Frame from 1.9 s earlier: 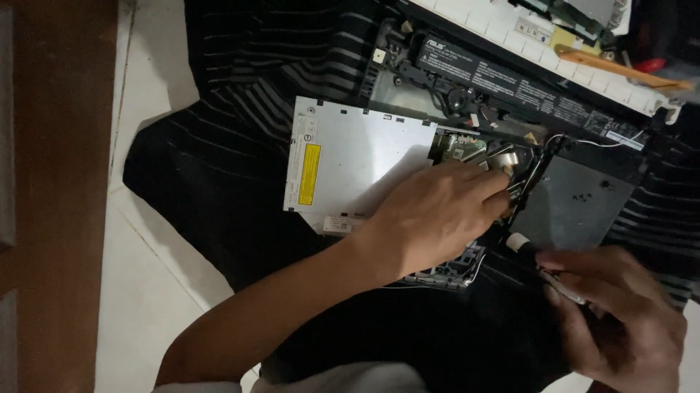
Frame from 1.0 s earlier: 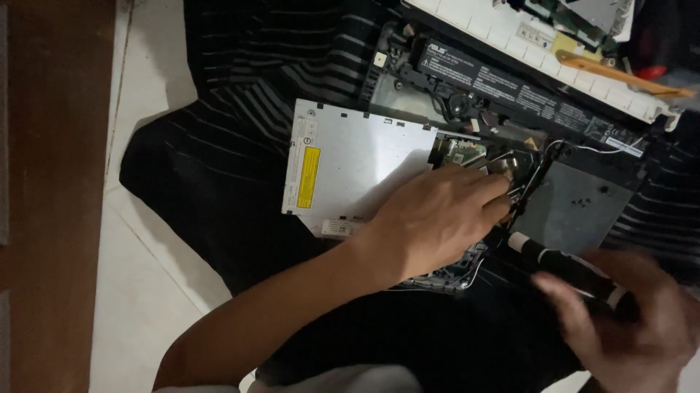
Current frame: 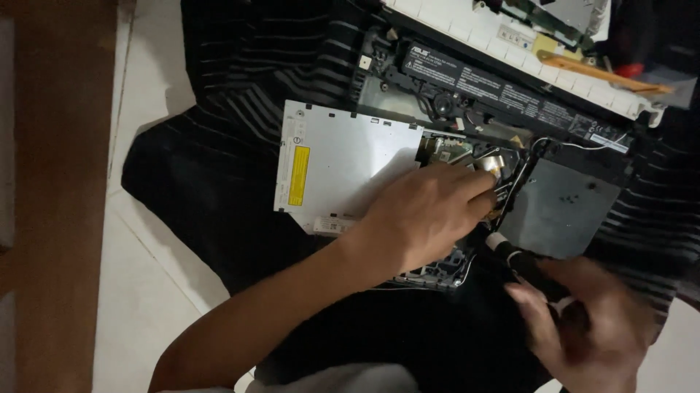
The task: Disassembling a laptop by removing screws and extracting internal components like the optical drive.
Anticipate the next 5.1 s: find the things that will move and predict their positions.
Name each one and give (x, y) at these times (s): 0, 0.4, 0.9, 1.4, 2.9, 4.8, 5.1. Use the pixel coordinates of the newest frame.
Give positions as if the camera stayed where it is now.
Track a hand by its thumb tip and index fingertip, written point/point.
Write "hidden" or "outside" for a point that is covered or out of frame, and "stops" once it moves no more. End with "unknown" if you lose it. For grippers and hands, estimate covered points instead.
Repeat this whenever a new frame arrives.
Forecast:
black and white screwdriver: (525, 267) (552, 259) (552, 275) (554, 272) (561, 264) (532, 286) (519, 269)
left hand: (450, 217)/(482, 203) (446, 208)/(481, 201) (448, 222)/(473, 205) (447, 215)/(472, 203) (447, 212)/(481, 196) (423, 219)/(455, 222) (433, 214)/(449, 220)
right hand: (516, 284)/(553, 265) (548, 277)/(565, 246) (532, 286)/(557, 256) (544, 284)/(553, 258) (548, 277)/(565, 263) (525, 318)/(542, 270) (511, 307)/(527, 274)

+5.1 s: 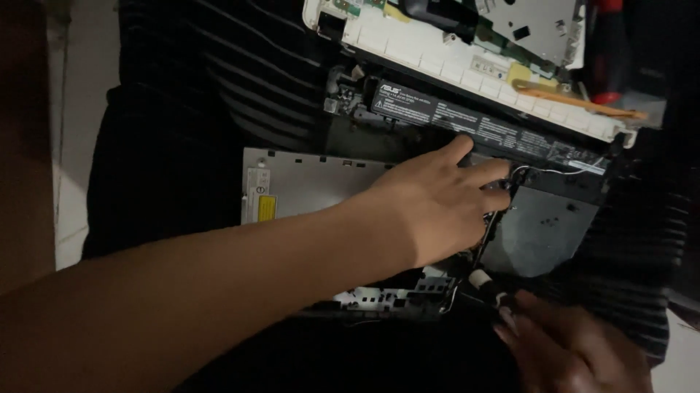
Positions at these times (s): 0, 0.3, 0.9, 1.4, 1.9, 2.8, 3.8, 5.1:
black and white screwdriver: (503, 302) (506, 300) (491, 298) (498, 298) (499, 298) (501, 296) hidden outside
left hand: (413, 244)/(430, 247) (427, 245)/(429, 249) (421, 247)/(433, 245) (420, 248)/(433, 247) (420, 253)/(428, 252) (422, 246)/(427, 247) (412, 243)/(423, 236) unknown
right hand: (497, 343)/(511, 309) (504, 326)/(523, 301) (493, 327)/(506, 317) (485, 314)/(513, 297) (486, 318)/(507, 301) (484, 310)/(513, 302) unknown

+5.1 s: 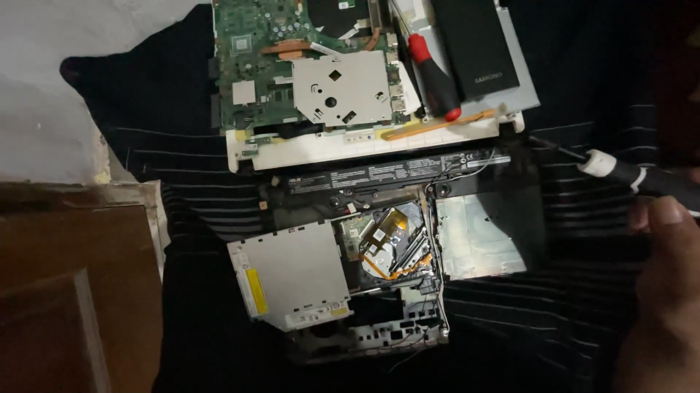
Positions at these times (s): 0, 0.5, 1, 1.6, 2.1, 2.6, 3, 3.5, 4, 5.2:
black and white screwdriver: (632, 178) (625, 179) (607, 191) (533, 202) (526, 199) (525, 200) (524, 198) (522, 200) (523, 198) (533, 198)
right hand: (668, 204)/(648, 210) (654, 206)/(642, 227) (629, 203)/(650, 181) (537, 207)/(554, 179) (532, 206)/(547, 182) (529, 210)/(541, 180) (533, 208)/(544, 181) (531, 209)/(541, 181) (532, 206)/(547, 181) (540, 208)/(553, 182)

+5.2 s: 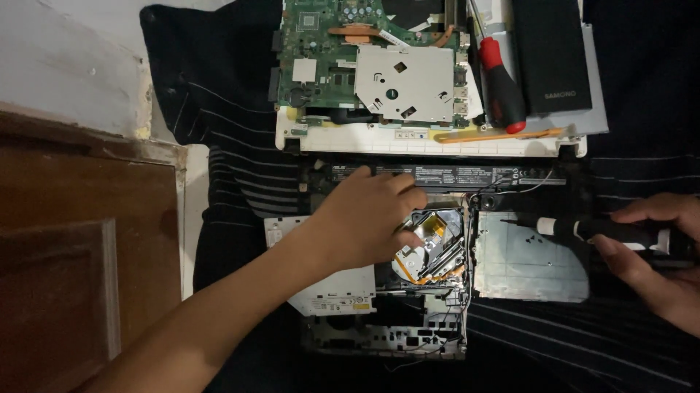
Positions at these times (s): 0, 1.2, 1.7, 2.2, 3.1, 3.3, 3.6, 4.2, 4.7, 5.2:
left hand: (419, 244)/(420, 208) (456, 245)/(461, 215) (437, 256)/(444, 227) (430, 252)/(440, 229) (464, 225)/(455, 224) (462, 227)/(457, 224) (427, 254)/(468, 234) (453, 224)/(482, 209) (452, 232)/(470, 210) (441, 240)/(460, 227)

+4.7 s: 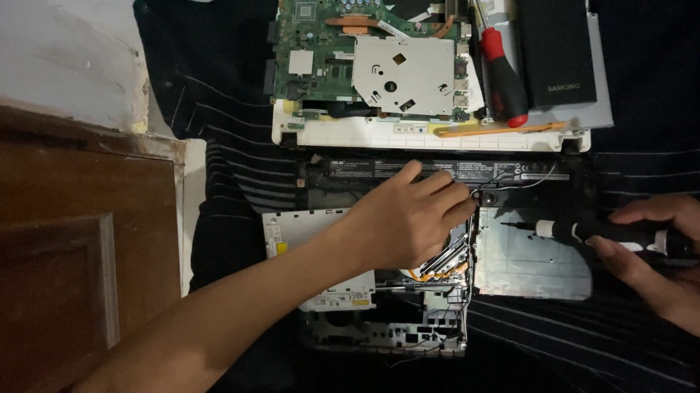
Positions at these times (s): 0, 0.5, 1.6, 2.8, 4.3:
black and white screwdriver: (593, 234) (595, 233) (594, 233) (607, 246) (610, 229)
left hand: (451, 226)/(469, 203) (439, 234)/(459, 221) (438, 239)/(468, 217) (448, 234)/(466, 221) (415, 245)/(434, 207)
right hand: (597, 244)/(619, 219) (597, 245)/(619, 220) (599, 245)/(620, 219) (612, 247)/(636, 225) (618, 245)/(632, 237)

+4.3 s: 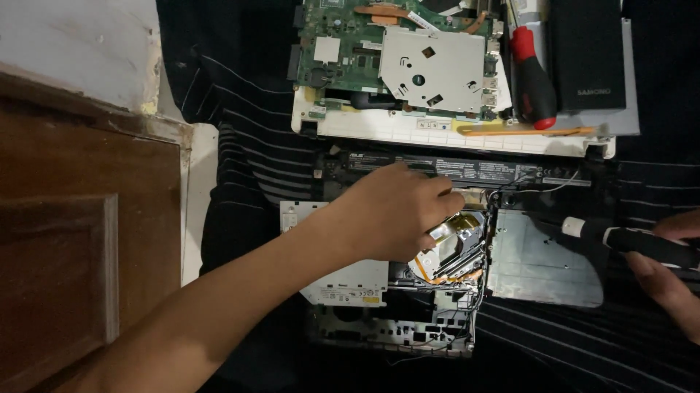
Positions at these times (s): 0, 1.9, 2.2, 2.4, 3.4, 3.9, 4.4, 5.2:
black and white screwdriver: (623, 239) hidden hidden (625, 237) (653, 232) outside (697, 264) (635, 273)
silver metal cover plate with holes: (432, 70) (432, 70) (432, 70) (432, 70) (454, 113) (500, 192) (483, 200) (479, 197)
left hand: (429, 244)/(451, 207) (402, 201)/(419, 190) (439, 164)/(436, 126) (453, 138)/(446, 31) (440, 171)/(472, 53) (462, 244)/(534, 128) (445, 257)/(509, 142) (449, 256)/(508, 126)

